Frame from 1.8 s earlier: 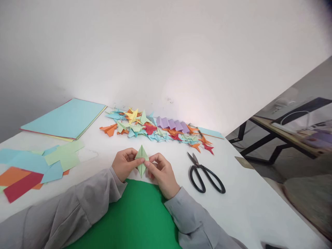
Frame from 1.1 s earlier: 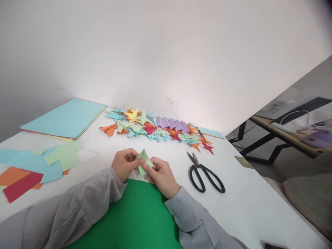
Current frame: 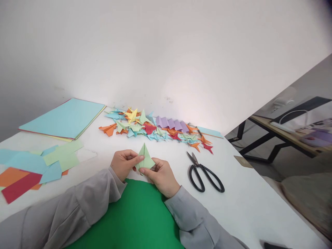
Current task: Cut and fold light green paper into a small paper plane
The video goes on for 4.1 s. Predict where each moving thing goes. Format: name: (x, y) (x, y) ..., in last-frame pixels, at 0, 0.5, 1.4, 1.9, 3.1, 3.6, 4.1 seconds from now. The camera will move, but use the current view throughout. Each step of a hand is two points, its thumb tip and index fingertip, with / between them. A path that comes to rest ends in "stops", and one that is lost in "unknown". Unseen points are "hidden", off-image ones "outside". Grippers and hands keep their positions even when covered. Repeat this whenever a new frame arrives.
light green folded paper: (145, 158) (145, 160) (147, 161) (144, 160) (146, 171) (146, 165) (145, 161)
left hand: (145, 158)/(141, 160) (144, 152)/(141, 160) (146, 160)/(145, 158) (144, 162)/(143, 156) (148, 163)/(144, 160) (149, 166)/(145, 154) (150, 170)/(146, 155)
right hand: (140, 169)/(143, 169) (138, 172)/(142, 169) (139, 169)/(145, 167) (140, 173)/(142, 166) (146, 161)/(148, 170) (149, 157)/(151, 169) (149, 157)/(150, 168)

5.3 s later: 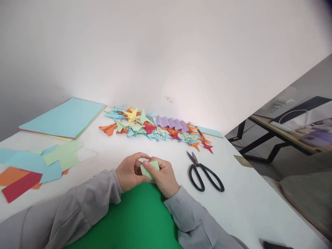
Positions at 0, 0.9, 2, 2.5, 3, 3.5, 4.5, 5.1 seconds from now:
light green folded paper: (149, 169) (148, 153) (142, 153) (139, 162) (137, 162) (138, 162) (141, 156) (142, 159)
left hand: (149, 180)/(151, 160) (143, 156)/(147, 153) (143, 151)/(140, 145) (140, 153)/(139, 153) (138, 154)/(137, 154) (140, 153)/(139, 153) (140, 147)/(140, 152) (143, 157)/(142, 151)
right hand: (144, 162)/(149, 172) (153, 154)/(155, 153) (150, 150)/(149, 149) (142, 155)/(140, 153) (140, 155)/(139, 155) (142, 154)/(141, 154) (142, 157)/(143, 151) (146, 154)/(145, 155)

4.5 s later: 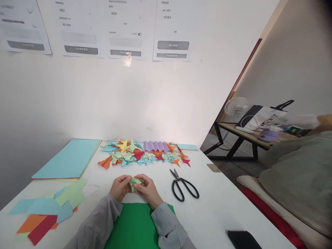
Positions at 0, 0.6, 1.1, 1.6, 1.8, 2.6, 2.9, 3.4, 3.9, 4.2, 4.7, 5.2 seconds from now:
left hand: (132, 176)/(133, 180) (136, 184)/(135, 179) (137, 186)/(137, 182) (136, 182)/(138, 182) (137, 181)/(138, 184) (135, 177)/(137, 183) (136, 179)/(137, 183) (137, 181)/(137, 183) (134, 180)/(135, 181) (136, 182)/(135, 180) stops
right hand: (134, 184)/(135, 179) (137, 180)/(137, 181) (136, 183)/(138, 185) (135, 183)/(139, 185) (135, 184)/(139, 186) (137, 182)/(139, 184) stops

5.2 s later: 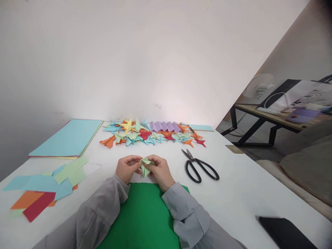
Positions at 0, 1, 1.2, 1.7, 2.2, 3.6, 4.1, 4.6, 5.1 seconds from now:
left hand: (144, 162)/(142, 159) (144, 162)/(144, 161) (145, 163)/(146, 162) (142, 163)/(146, 163) (142, 163)/(146, 164) (148, 169)/(149, 166) (144, 166)/(148, 168) (133, 159)/(138, 155) (140, 162)/(142, 160)
right hand: (143, 163)/(144, 162) (144, 164)/(143, 164) (142, 164)/(143, 165) (140, 166)/(139, 166) (141, 166)/(137, 165) (143, 171)/(139, 167) (143, 169)/(138, 166) (141, 164)/(141, 164) (141, 164)/(141, 163)

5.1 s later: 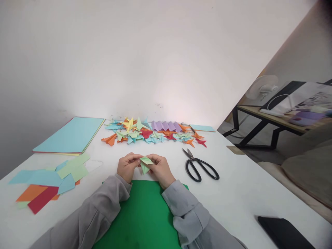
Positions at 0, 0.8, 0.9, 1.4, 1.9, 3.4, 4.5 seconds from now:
light green folded paper: (145, 164) (144, 157) (143, 157) (144, 161) (141, 164) (139, 160) (139, 160)
left hand: (141, 160)/(144, 157) (141, 155)/(139, 154) (140, 155)/(138, 154) (144, 159)/(142, 156) (143, 160)/(143, 157) (142, 159)/(140, 153) (142, 157)/(140, 150)
right hand: (142, 162)/(142, 161) (153, 152)/(148, 158) (152, 153)/(147, 157) (148, 156)/(145, 160) (145, 162)/(140, 159) (142, 164)/(144, 159) (147, 157)/(146, 155)

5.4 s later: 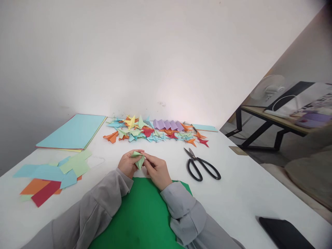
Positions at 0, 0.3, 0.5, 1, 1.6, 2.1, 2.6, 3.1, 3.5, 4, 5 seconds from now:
light green folded paper: (139, 159) (139, 159) (138, 157) (140, 157) (141, 156) (143, 156) (143, 157) (142, 156) (143, 159) (142, 162) (142, 166)
right hand: (144, 160)/(139, 152) (144, 159)/(139, 152) (145, 157)/(139, 156) (147, 154)/(144, 156) (149, 153)/(144, 156) (148, 154)/(145, 155) (147, 155)/(144, 154) (145, 156)/(146, 154) (143, 157)/(147, 158) (142, 160)/(146, 160) (141, 162)/(143, 164)

